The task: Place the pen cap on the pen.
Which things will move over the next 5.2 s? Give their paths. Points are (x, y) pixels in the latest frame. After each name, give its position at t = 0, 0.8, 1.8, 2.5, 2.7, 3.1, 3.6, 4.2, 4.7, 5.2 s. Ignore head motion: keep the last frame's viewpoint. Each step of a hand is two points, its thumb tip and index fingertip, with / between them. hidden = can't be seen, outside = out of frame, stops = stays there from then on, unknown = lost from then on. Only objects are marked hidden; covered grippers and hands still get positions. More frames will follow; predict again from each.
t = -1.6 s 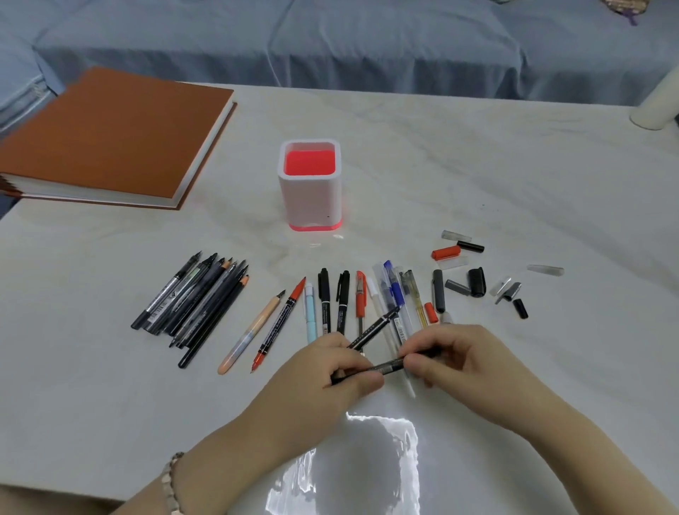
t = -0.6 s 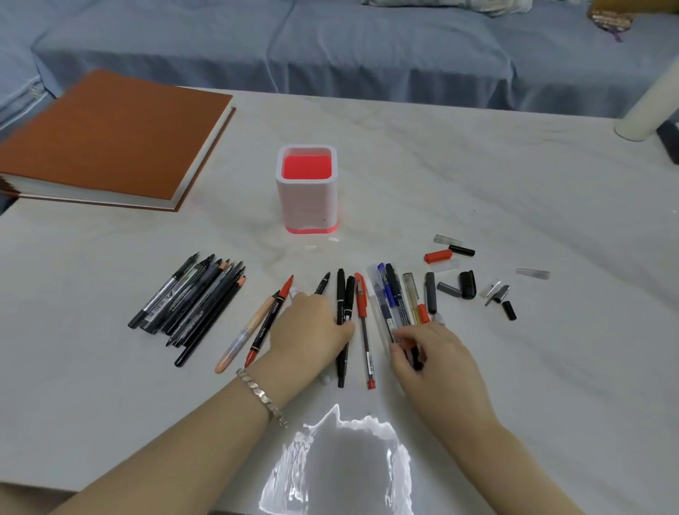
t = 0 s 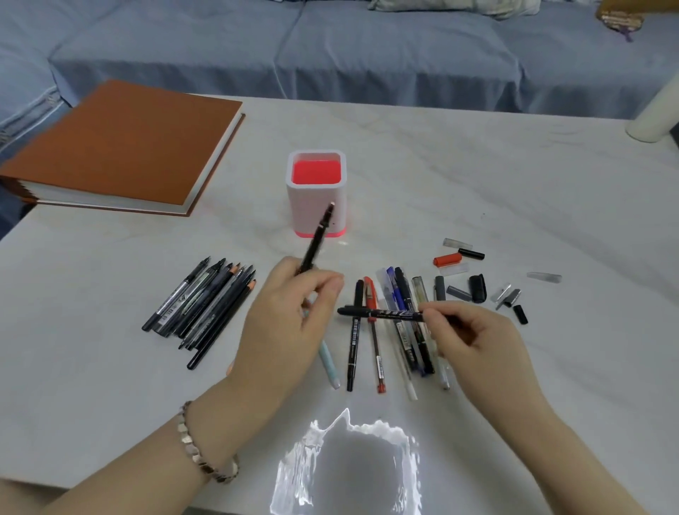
black twin-tip marker: (310, 255) (324, 367) (379, 349) (375, 332) (380, 315) (391, 309) (390, 306) (376, 326) (272, 300) (279, 278)
black twin-tip marker: (398, 314) (329, 360) (348, 342) (389, 326) (398, 328) (420, 336) (406, 337) (393, 351) (278, 321) (266, 300)
small black marker cap: (520, 314) (520, 314) (520, 314) (520, 314) (538, 323) (489, 308) (459, 319) (436, 335) hidden hidden
left hand: (348, 279)/(351, 280) (360, 350)/(331, 375) (370, 355)/(375, 356) (375, 317)/(393, 340) (384, 322)/(407, 342) (410, 347)/(418, 346) (411, 347)/(420, 350) (389, 352)/(394, 378) (288, 316)/(284, 335) (306, 301)/(294, 315)
right hand: (420, 307)/(410, 315) (519, 263)/(515, 278) (427, 317)/(411, 301) (511, 304)/(520, 298) (503, 312)/(503, 317) (447, 311)/(439, 306) (426, 320)/(419, 319) (409, 339)/(403, 341) (368, 327)/(359, 347) (349, 329)/(362, 341)

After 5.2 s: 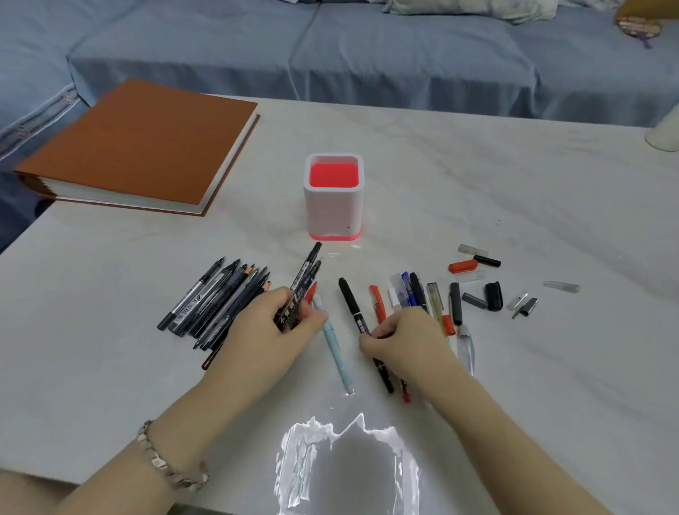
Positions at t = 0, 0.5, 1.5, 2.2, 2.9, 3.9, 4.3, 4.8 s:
black twin-tip marker: (297, 281) (436, 329) (439, 358) (405, 320) (410, 315) (402, 330) (418, 336) (423, 350)
black twin-tip marker: (291, 306) (432, 335) (434, 368) (432, 353) (404, 328) (395, 340) (410, 347) (413, 358)
black twin-tip marker: (365, 336) (466, 370) (442, 373) (413, 335) (422, 332) (415, 351) (427, 361) (435, 376)
left hand: (323, 305)/(312, 320) (438, 368)/(390, 360) (420, 365)/(414, 395) (406, 350)/(395, 358) (409, 332)/(403, 351) (399, 351)/(396, 362) (412, 367)/(404, 374) (421, 387)/(409, 393)
right hand: (364, 334)/(376, 347) (447, 361)/(449, 381) (496, 300)/(486, 311) (445, 311)/(440, 302) (466, 321)/(441, 312) (468, 309)/(450, 326) (439, 315)/(414, 339) (427, 354)/(416, 349)

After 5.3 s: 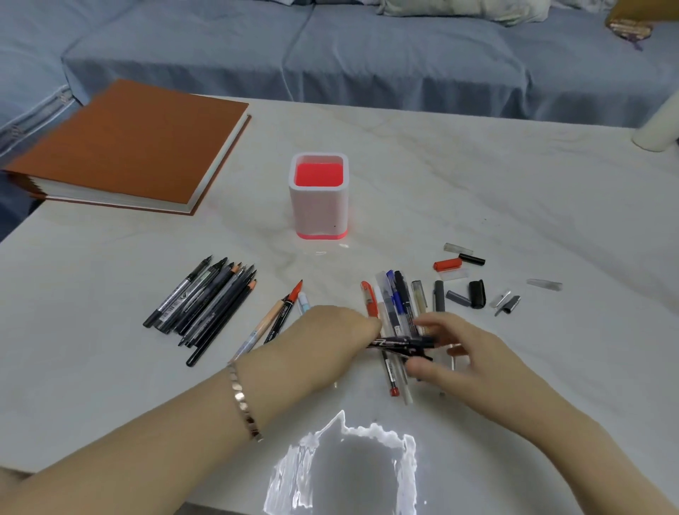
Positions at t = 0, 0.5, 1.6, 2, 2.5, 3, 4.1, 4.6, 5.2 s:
black twin-tip marker: (387, 344) (401, 299) (397, 315) stops
black twin-tip marker: (384, 342) (415, 304) (407, 311) stops
black twin-tip marker: (398, 350) (407, 314) (384, 336) stops
red twin-tip marker: (281, 317) hidden (329, 294) (377, 315) (381, 327) (385, 357) (328, 328) (332, 326) (346, 337)
large red marker cap: (448, 264) (448, 264) (442, 261) (464, 272) (416, 308) (422, 322) (279, 325) (280, 325) (295, 333)
small red marker cap: (432, 320) (432, 320) (432, 320) (432, 320) hidden hidden (429, 330) (418, 331) (409, 343)
left hand: (342, 335)/(364, 333) (303, 327)/(307, 295) (332, 301)/(337, 308) (375, 326)/(383, 316) (385, 338)/(394, 328) (392, 356)/(405, 357) (323, 320)/(329, 321) (328, 320)/(337, 308) (345, 333)/(349, 329)
right hand: (400, 370)/(404, 325) (416, 323)/(406, 300) (453, 269)/(435, 253) (468, 267)/(456, 257) (422, 302)/(413, 291) (416, 317)/(408, 314) (415, 340)/(430, 332) (410, 341)/(420, 333) (399, 344)/(390, 314)

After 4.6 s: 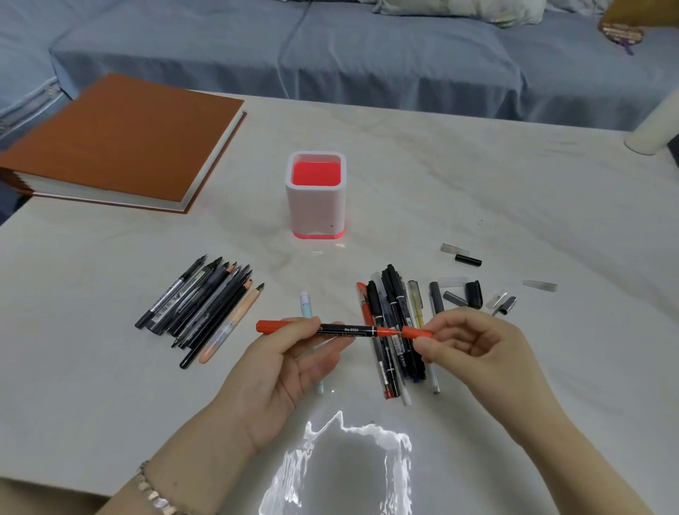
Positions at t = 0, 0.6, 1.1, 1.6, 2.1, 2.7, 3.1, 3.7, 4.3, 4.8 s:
black twin-tip marker: (407, 321) (407, 321) (407, 321) (407, 321) (411, 320) (421, 288) stops
red twin-tip marker: (331, 329) (347, 341) (349, 333) (360, 306) (324, 339) stops
large red marker cap: (277, 327) (293, 336) (311, 311) (344, 269) (309, 310) stops
small red marker cap: (417, 333) (407, 345) (407, 361) (379, 375) (353, 388) stops
peach and lilac pen: (230, 324) (230, 324) (230, 324) (242, 301) (261, 314) (309, 326) (355, 350) (363, 352) (325, 344) (368, 372)
large clear cap with clip: (449, 341) (449, 341) (449, 341) hidden hidden (466, 333) (452, 303) (409, 325) (367, 316) (347, 311)
black wooden pencil: (215, 324) (215, 324) (215, 324) (215, 324) (215, 324) (215, 324) (215, 324) (215, 324) (215, 324) (226, 302)
left hand: (326, 322)/(335, 310) (343, 335)/(347, 332) (352, 330)/(353, 323) (252, 306)/(252, 291) (268, 312)/(271, 314) (317, 320)/(326, 330) (364, 343)/(377, 344) (378, 356)/(382, 365) (343, 348)/(347, 372) (223, 318)/(222, 299)
right hand: (409, 343)/(419, 335) (397, 347)/(389, 316) (402, 367)/(388, 371) (382, 331)/(377, 322) (408, 333)/(400, 322) (450, 329)/(449, 316) (446, 298)/(451, 289) (410, 335)/(403, 303) (362, 325)/(366, 302) (363, 300)/(355, 293)

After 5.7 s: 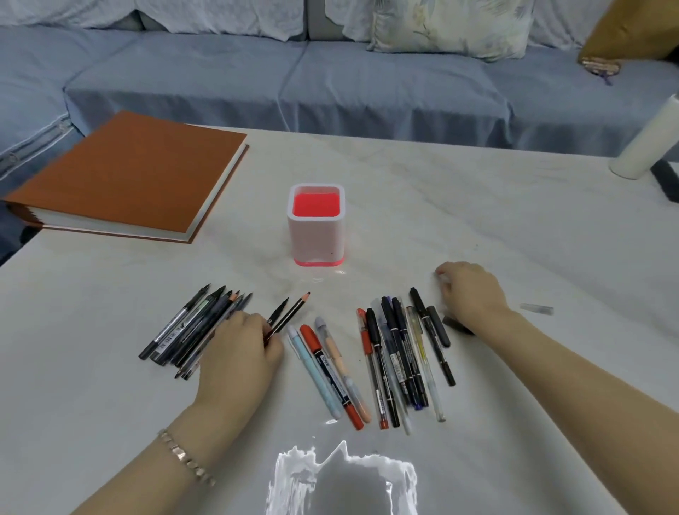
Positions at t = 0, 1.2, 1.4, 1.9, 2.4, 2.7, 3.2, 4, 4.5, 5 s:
black wooden pencil: (276, 327) (361, 367) (361, 370) (373, 387) (379, 371) (360, 387) stops
clear pencil cap: (443, 277) (433, 331) (425, 337) (414, 361) (386, 311) (339, 332) stops
black pen with gold lettering: (271, 319) (263, 335) (263, 335) (263, 335) (272, 320) (269, 331) (330, 328) (370, 371) (368, 381) (377, 383)
slim black pen cap: (468, 293) (468, 293) (468, 293) (468, 293) (468, 293) (468, 293) (479, 293) (450, 337) (432, 347) (425, 357)
left hand: (273, 330)/(267, 340) (361, 374)/(379, 364) (360, 376)/(376, 351) (361, 398)/(379, 389) (267, 353)/(269, 333) (261, 340)/(256, 340) (326, 333)/(337, 333) (371, 372)/(388, 370) (373, 385)/(394, 380) (379, 389)/(394, 387)
right hand: (451, 279)/(440, 267) (433, 333)/(410, 323) (429, 337)/(411, 324) (403, 362)/(390, 361) (374, 325)/(377, 329) (448, 311)/(435, 295) (483, 296)/(472, 291) (480, 340)/(438, 322) (465, 349)/(426, 326) (424, 361)/(402, 348)

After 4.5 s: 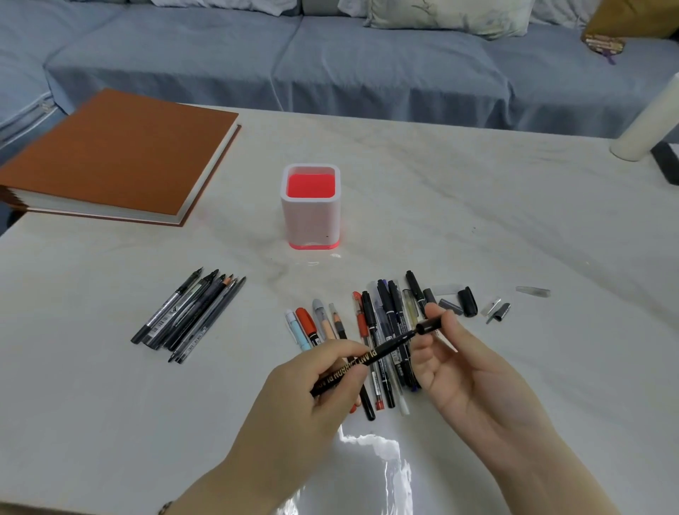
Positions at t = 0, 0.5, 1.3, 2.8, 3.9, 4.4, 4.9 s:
black pen with gold lettering: (363, 362) (372, 364) (374, 350) (387, 348) stops
slim black pen cap: (429, 325) (421, 337) (387, 300) (377, 303) (377, 303) (377, 303) hidden
slim grey pen: (202, 328) (202, 328) (202, 328) (363, 332) (381, 359) (366, 347) (353, 309)
small clear cap: (491, 306) (491, 306) (491, 306) (495, 319) (437, 327) (425, 316) (406, 290)
left hand: (368, 366)/(390, 360) (374, 370)/(390, 368) (281, 318)/(290, 323) (348, 332)/(374, 339) (365, 373)/(392, 369) (372, 361)/(373, 320) (338, 314)/(347, 310)
right hand: (462, 328)/(422, 307) (420, 342)/(398, 329) (376, 318)/(365, 313) (464, 311)/(463, 300) (433, 329)/(415, 311) (422, 323)/(400, 308) (388, 289)/(375, 287)

